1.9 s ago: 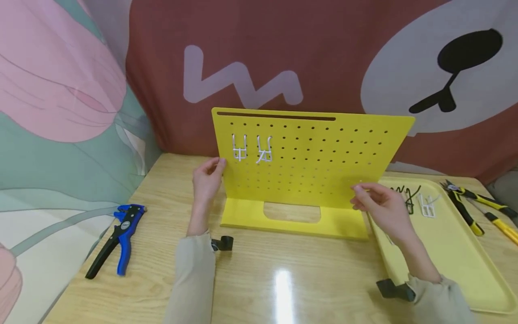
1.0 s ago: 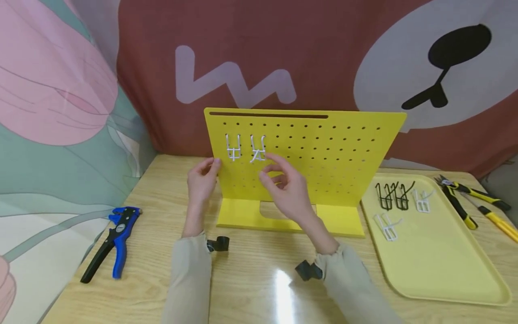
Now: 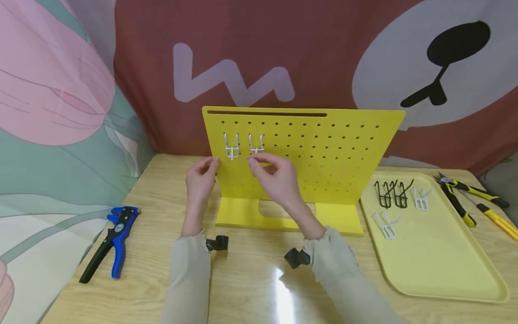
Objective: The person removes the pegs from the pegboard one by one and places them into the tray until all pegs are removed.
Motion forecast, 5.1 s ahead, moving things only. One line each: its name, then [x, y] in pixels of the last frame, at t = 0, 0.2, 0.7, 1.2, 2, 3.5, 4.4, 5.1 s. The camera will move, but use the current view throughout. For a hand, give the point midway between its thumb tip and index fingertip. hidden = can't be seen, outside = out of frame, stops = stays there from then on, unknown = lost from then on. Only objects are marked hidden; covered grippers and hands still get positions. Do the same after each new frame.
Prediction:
white wire peg hook: [256, 148] [256, 149] [261, 156] [271, 173] [324, 184] [411, 227] stops
right hand: [250, 160] [251, 162] [262, 166] [279, 174] [340, 182] [427, 219] [422, 213] [375, 191]

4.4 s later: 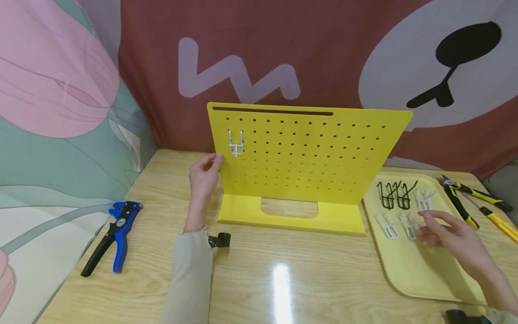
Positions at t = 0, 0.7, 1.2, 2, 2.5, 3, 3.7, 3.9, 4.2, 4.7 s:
white wire peg hook: [236, 145] [236, 145] [236, 145] [236, 145] [235, 144] [233, 146] [242, 176] [251, 182] [266, 189] [311, 194]
right hand: [425, 215] [379, 192] [304, 182] [237, 156] [233, 154] [230, 161] [248, 175] [259, 182] [276, 190] [327, 190]

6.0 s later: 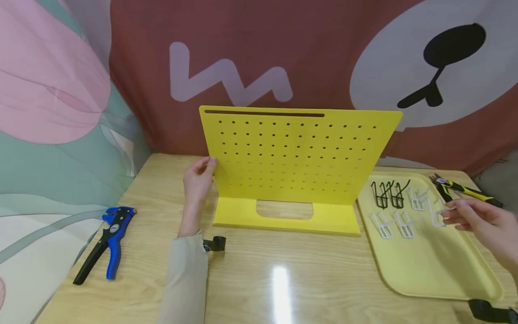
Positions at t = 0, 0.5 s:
white wire peg hook: [437, 213] [428, 225]
right hand: [455, 203] [443, 217]

